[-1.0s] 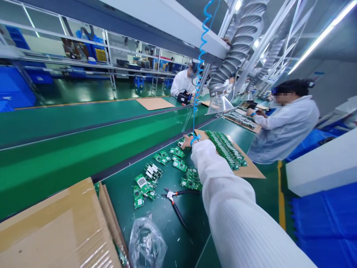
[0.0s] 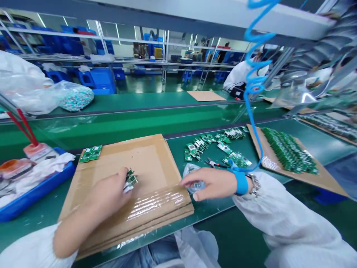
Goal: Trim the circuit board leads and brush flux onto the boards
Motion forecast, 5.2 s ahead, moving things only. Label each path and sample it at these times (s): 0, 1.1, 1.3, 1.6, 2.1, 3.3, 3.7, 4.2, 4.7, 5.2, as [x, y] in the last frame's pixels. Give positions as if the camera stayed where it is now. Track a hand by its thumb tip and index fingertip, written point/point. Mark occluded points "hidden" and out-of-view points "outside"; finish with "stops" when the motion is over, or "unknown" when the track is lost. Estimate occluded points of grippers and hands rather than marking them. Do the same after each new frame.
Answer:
black and orange cutting pliers: [218, 165] [218, 165] [218, 165] [219, 168] [232, 178] [208, 194] [210, 187] [210, 188] [210, 188] [220, 187]
stack of green circuit boards: [130, 180] hidden hidden hidden [126, 180] [175, 186] [181, 187] [187, 186] stops
right hand: [194, 198]/[180, 186] [211, 184]/[221, 161] [214, 182]/[221, 161] [214, 182]/[223, 168] [226, 179]/[220, 179] [212, 212]/[211, 181] [213, 203]/[212, 180] [219, 203]/[210, 181] [219, 207]/[210, 185] [224, 205]/[220, 181]

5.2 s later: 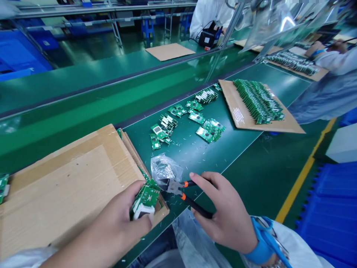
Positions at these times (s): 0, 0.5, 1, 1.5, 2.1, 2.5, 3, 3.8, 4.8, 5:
black and orange cutting pliers: [187, 191] [183, 193] [179, 190] [190, 197] [187, 202] [182, 199] [177, 192] [189, 204] [209, 154] [198, 154]
stack of green circuit boards: [146, 201] [148, 210] [150, 200] [146, 221] [149, 240] [152, 234] [156, 209] [140, 258] [119, 241] [107, 247]
left hand: [156, 213]/[159, 191] [154, 217]/[157, 192] [161, 207]/[162, 189] [147, 234]/[153, 199] [152, 249]/[155, 206] [161, 244]/[159, 197] [169, 223]/[165, 190] outside/[147, 215] [126, 248]/[117, 216] [118, 251]/[108, 217]
right hand: [198, 202]/[189, 175] [191, 200]/[186, 177] [191, 200]/[183, 179] [195, 198]/[192, 178] [197, 196]/[191, 181] [189, 197]/[186, 182] [188, 197]/[180, 178] [197, 197]/[189, 186] [206, 167]/[212, 151] [196, 164]/[203, 148]

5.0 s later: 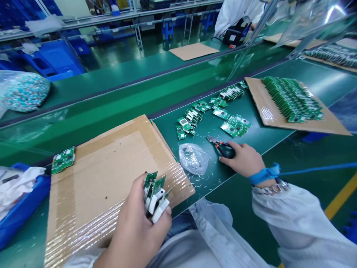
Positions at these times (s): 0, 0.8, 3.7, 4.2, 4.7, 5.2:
black and orange cutting pliers: [221, 147] [215, 155] [215, 155] [220, 146] [238, 185] [214, 189]
stack of green circuit boards: [156, 197] [82, 233] hidden hidden [130, 192] [157, 187]
left hand: [165, 201]/[154, 178] [96, 235]/[91, 202] unknown
right hand: [219, 155]/[227, 142] [82, 245]/[88, 242] [219, 151]/[219, 131] [215, 162]/[219, 139] [246, 191]/[220, 170] [213, 221]/[199, 180]

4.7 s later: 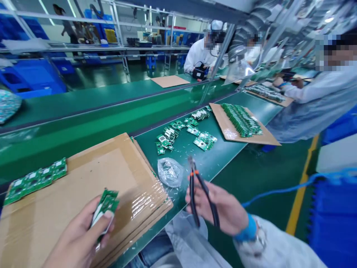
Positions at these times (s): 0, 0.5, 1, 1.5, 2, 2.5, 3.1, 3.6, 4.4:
black and orange cutting pliers: [199, 189] [185, 197] [174, 201] [171, 198] [185, 187] [198, 164] [194, 166] stops
stack of green circuit boards: [105, 211] [134, 201] [139, 212] [142, 208] [167, 188] [157, 194] [100, 214] [0, 245] [42, 216]
small green circuit board: hidden hidden hidden hidden hidden hidden hidden [81, 167] [41, 175]
left hand: [119, 207]/[116, 201] [143, 199]/[144, 191] [152, 209]/[150, 194] [154, 207]/[150, 195] [174, 191]/[171, 184] [166, 196]/[165, 191] [100, 222]/[99, 198] [7, 245]/[24, 224] [31, 227]/[36, 202]
right hand: [209, 195]/[191, 180] [186, 230]/[175, 192] [185, 208]/[176, 181] [182, 202]/[174, 182] [196, 201]/[186, 181] [200, 176]/[204, 160] [80, 232]/[92, 233] [80, 162]/[86, 163] [23, 214]/[28, 221]

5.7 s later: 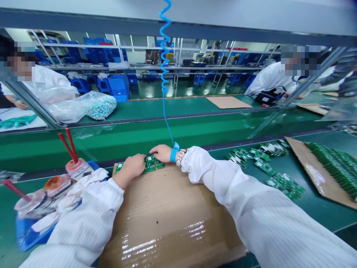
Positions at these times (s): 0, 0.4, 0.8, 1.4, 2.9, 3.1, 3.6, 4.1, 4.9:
bunch of green circuit boards with white connectors: [236, 159] [236, 159] [236, 159] [236, 159] [238, 176] [234, 174] [237, 175] [234, 175] [233, 173]
left hand: [148, 163]/[146, 158] [144, 160]/[143, 154] [208, 166]/[211, 161] [223, 167]/[230, 167] [232, 179]/[230, 173] [233, 179]/[231, 173] [235, 178]/[229, 173] [225, 164]/[220, 160] [227, 169]/[223, 165]
right hand: [149, 157]/[149, 154] [214, 133]/[207, 130] [284, 171]/[271, 166] [285, 187]/[269, 182] [238, 189]/[234, 167] [232, 182]/[231, 170] [233, 181]/[232, 173] [234, 182]/[232, 168] [234, 181]/[232, 167]

